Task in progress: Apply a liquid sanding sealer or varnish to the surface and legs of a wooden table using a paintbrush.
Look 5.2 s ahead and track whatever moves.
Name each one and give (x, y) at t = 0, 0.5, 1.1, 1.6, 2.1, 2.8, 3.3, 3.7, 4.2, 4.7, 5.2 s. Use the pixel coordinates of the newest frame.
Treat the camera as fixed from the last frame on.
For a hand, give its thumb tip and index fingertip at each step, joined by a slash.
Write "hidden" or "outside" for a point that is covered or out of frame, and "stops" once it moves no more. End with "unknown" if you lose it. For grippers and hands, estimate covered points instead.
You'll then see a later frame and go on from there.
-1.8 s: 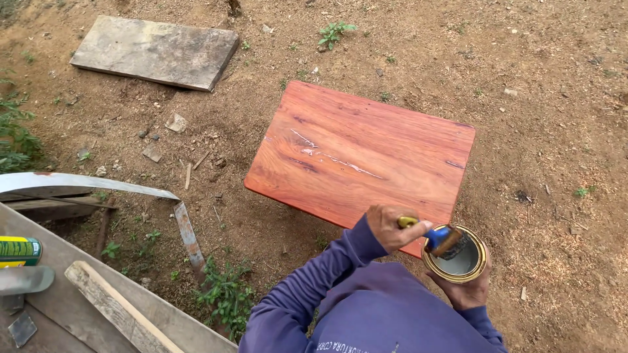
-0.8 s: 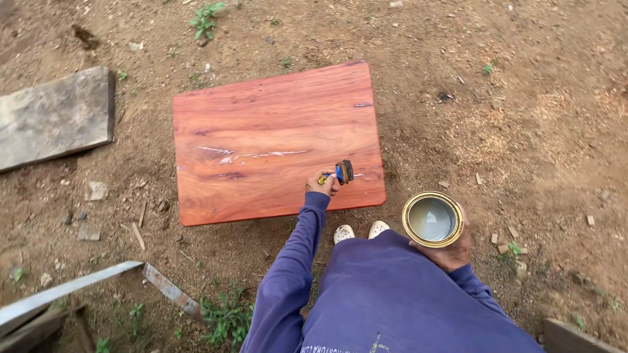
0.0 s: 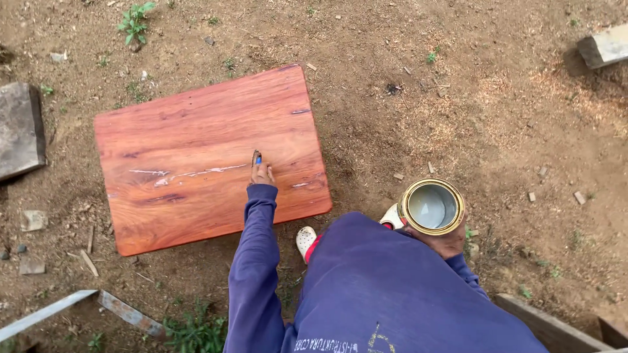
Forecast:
paintbrush with blue and yellow handle: (258, 161) (278, 166) (298, 147) (302, 111) (316, 111) (363, 105) (361, 140) (341, 169) (356, 155) (361, 133) (354, 114)
open can of sanding sealer: (432, 207) (514, 174) (494, 86) (432, 36) (397, 14) (398, 37) (357, 86) (342, 109) (330, 124) (328, 129) (325, 123)
left hand: (268, 167)/(267, 164) (289, 165)/(283, 161) (315, 145)/(300, 141) (297, 109)/(294, 109) (319, 111)/(316, 110) (371, 98)/(370, 100) (354, 143)/(356, 143) (335, 179)/(336, 180) (361, 159)/(357, 160) (363, 137)/(361, 138) (356, 113)/(353, 115)
right hand: (407, 231)/(447, 200) (530, 188)/(513, 164) (533, 68)/(490, 79) (452, 10)/(418, 36) (422, 14)/(380, 8) (425, 38)/(382, 33) (356, 74)/(340, 87) (358, 109)/(327, 102) (349, 126)/(319, 120) (345, 133)/(316, 122) (341, 127)/(314, 114)

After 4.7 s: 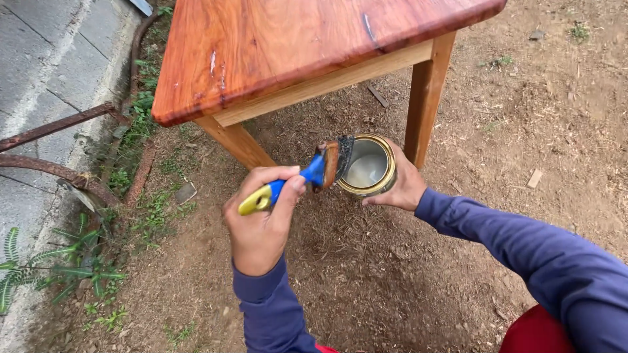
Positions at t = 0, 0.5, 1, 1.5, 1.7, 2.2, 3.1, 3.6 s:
paintbrush with blue and yellow handle: (308, 174) (375, 167) (384, 178) (381, 191) (382, 191) (397, 166) (440, 108) (434, 92)
open can of sanding sealer: (367, 166) (384, 166) (378, 172) (380, 188) (379, 178) (403, 175) (424, 198) (416, 203)
left hand: (298, 181)/(293, 173) (377, 172)/(370, 164) (388, 195)/(384, 183) (389, 195)/(388, 188) (389, 198)/(389, 190) (391, 189)/(392, 176) (439, 143)/(450, 131) (428, 131)/(441, 115)
right hand: (365, 208)/(381, 139) (382, 205)/(399, 138) (378, 207)/(389, 140) (380, 229)/(387, 159) (381, 222)/(388, 152) (400, 215)/(417, 147) (421, 235)/(438, 172) (417, 241)/(434, 179)

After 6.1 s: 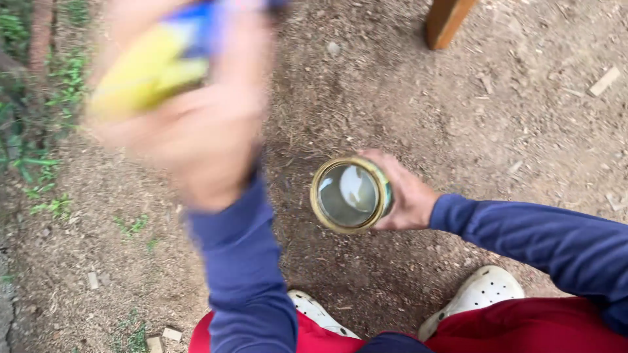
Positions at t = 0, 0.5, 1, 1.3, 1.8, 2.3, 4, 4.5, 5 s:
paintbrush with blue and yellow handle: (201, 29) (162, 56) (111, 90) outside outside outside outside outside outside
open can of sanding sealer: (350, 195) (358, 214) (358, 218) (349, 231) (384, 177) (484, 104) hidden hidden (591, 142)
right hand: (372, 230)/(365, 149) (385, 254)/(367, 165) (388, 256)/(366, 170) (375, 260)/(350, 182) (413, 151)/(388, 145) (474, 166)/(475, 142) unknown

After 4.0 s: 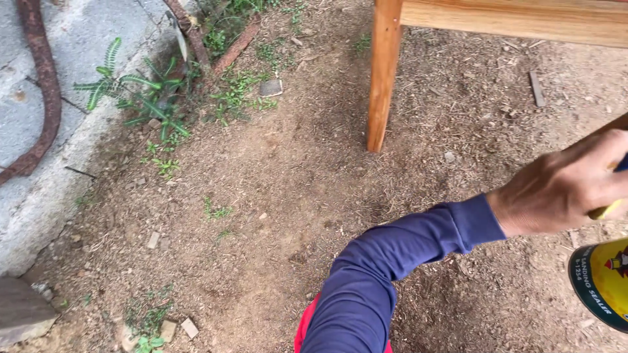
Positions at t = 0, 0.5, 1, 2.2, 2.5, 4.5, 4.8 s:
paintbrush with blue and yellow handle: (618, 176) (482, 60) (560, 93) (347, 36) (458, 56) (467, 190) (466, 214)
left hand: outside (465, 86)/(482, 74) (585, 138)/(603, 128) (344, 53)/(355, 41) (438, 73)/(460, 59) (485, 211)/(486, 210) (479, 241)/(495, 239)

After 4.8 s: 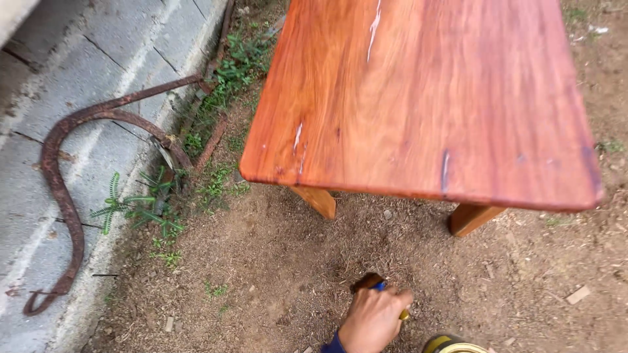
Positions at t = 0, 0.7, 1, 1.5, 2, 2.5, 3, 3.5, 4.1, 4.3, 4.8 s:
paintbrush with blue and yellow handle: (380, 288) outside outside outside outside outside outside outside outside outside outside
left hand: (389, 309)/(400, 306) outside outside outside outside outside outside outside outside outside outside

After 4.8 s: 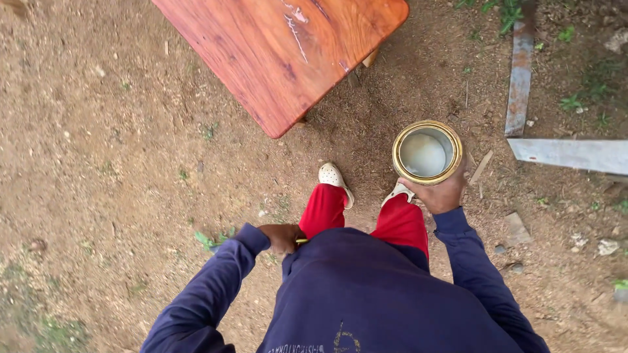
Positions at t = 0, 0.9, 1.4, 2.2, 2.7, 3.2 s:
paintbrush with blue and yellow handle: (294, 241) (305, 165) (342, 135) (309, 149) (297, 172) (302, 172)
open can of sanding sealer: (427, 153) (386, 130) (373, 107) (375, 104) (346, 99) (339, 105)
left hand: (296, 251)/(310, 245) (341, 160)/(339, 160) (353, 131)/(355, 130) (345, 155)/(339, 155) (331, 170)/(326, 172) (341, 168)/(333, 169)
right hand: (401, 179)/(445, 144) (381, 148)/(397, 114) (370, 126)/(382, 94) (369, 119)/(379, 96) (344, 115)/(350, 89) (338, 121)/(342, 94)

